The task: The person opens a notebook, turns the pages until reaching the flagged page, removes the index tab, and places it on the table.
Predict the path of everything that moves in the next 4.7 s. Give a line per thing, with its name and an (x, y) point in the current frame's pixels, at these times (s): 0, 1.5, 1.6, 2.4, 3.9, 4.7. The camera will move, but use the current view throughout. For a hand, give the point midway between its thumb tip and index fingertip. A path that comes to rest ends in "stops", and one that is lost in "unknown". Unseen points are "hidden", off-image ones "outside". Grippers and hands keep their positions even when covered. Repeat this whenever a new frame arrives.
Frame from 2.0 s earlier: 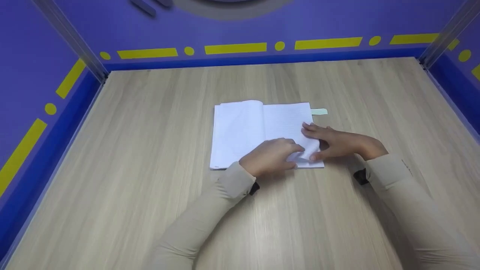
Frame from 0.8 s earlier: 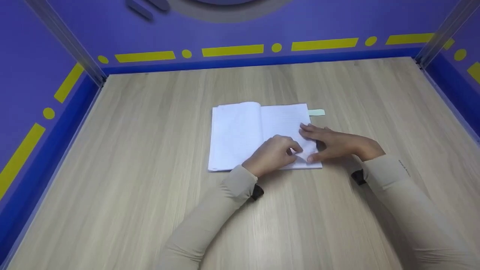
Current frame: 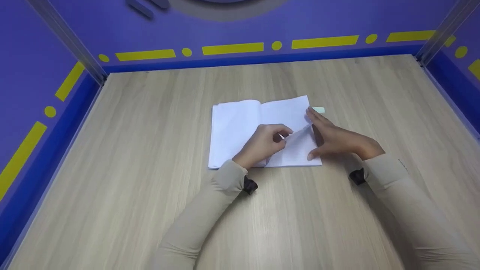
left hand: (291, 141) (238, 122) (235, 123) (223, 134) (225, 155) (223, 156)
right hand: (309, 136) (305, 144) (305, 145) unknown

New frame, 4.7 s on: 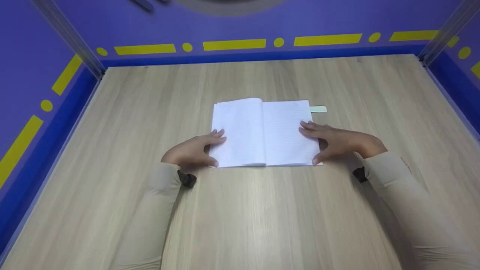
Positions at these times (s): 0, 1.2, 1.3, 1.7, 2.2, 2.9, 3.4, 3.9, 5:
left hand: (223, 154) (242, 139) (248, 139) (274, 145) (296, 154) (302, 157) (299, 155) (299, 154) (287, 135)

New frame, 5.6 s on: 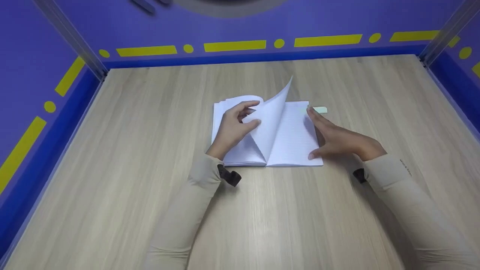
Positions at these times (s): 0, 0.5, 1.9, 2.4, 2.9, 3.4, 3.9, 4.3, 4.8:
left hand: (261, 115) (243, 118) (223, 135) (234, 144) (235, 148) (231, 151) stops
right hand: (311, 135) (307, 137) (307, 144) (307, 145) unknown

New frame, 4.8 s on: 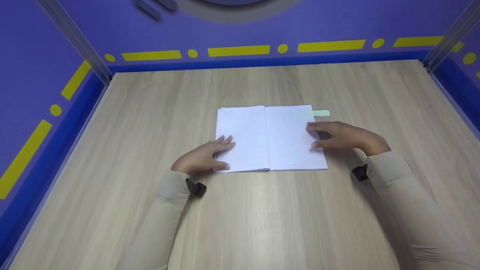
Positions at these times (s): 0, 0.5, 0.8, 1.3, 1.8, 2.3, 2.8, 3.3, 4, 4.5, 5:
right hand: (312, 139) (316, 124) (317, 116) (319, 114) (316, 115) (316, 116) (317, 117) (318, 117) (320, 115) (323, 115) (330, 116)

